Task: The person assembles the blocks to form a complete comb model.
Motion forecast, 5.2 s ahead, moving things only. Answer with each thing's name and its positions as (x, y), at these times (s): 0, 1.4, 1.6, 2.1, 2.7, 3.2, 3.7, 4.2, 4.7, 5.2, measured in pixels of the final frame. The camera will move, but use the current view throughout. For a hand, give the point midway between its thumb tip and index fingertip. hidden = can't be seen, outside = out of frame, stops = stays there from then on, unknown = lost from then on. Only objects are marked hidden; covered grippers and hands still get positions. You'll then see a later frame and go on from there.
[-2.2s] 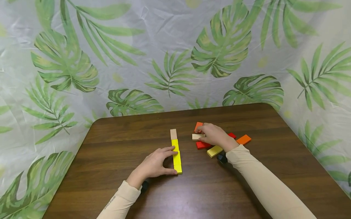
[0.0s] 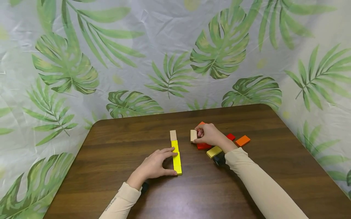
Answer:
striped natural wood block: (194, 136) (191, 161) (190, 165) (189, 171) (187, 177) (183, 180) (181, 181) stops
right hand: (196, 136) (194, 161) (194, 164) (192, 170) (190, 176) (186, 178) (184, 180) stops

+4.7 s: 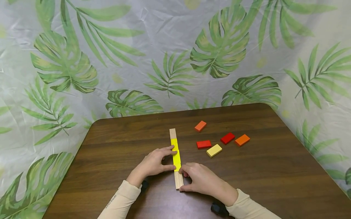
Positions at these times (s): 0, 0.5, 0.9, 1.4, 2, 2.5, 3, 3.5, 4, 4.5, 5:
right hand: (182, 181) (182, 180) (182, 180) (182, 180) (182, 180) (194, 147) (202, 129) (203, 126) stops

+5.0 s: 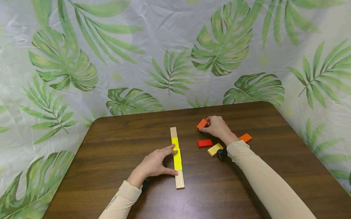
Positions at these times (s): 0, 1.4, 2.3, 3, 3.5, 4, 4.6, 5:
coral orange block: (202, 124) (193, 148) (188, 188) (183, 197) stops
right hand: (205, 125) (197, 150) (190, 186) (187, 196) (186, 198) stops

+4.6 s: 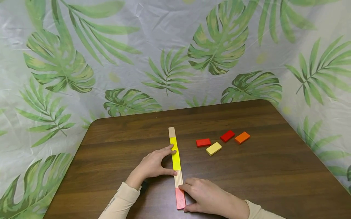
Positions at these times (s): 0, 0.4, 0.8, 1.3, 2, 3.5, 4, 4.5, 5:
bright red block: (203, 142) (203, 142) (203, 142) (203, 142) (203, 142) (202, 141) (202, 139) (201, 138) (199, 134)
left hand: (179, 162) (179, 162) (179, 162) (178, 156) (173, 137) (175, 134) stops
right hand: (183, 198) (183, 198) (184, 197) (187, 190) (201, 155) (207, 140) (208, 139) (207, 138) (204, 134)

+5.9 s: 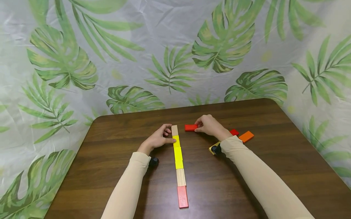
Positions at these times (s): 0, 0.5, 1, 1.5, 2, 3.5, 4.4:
bright red block: (191, 128) (187, 127) (185, 127) stops
right hand: (197, 128) (193, 127) (191, 127) (190, 127) (190, 127) (209, 133) (222, 145)

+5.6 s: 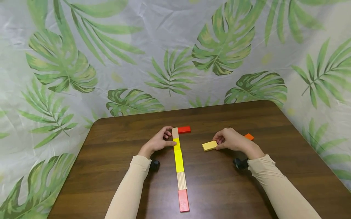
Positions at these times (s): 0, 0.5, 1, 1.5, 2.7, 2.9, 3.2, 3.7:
pale yellow block: (210, 145) (203, 142) (198, 138) (194, 137) (187, 137) stops
right hand: (216, 145) (210, 141) (205, 137) (201, 137) (193, 136) stops

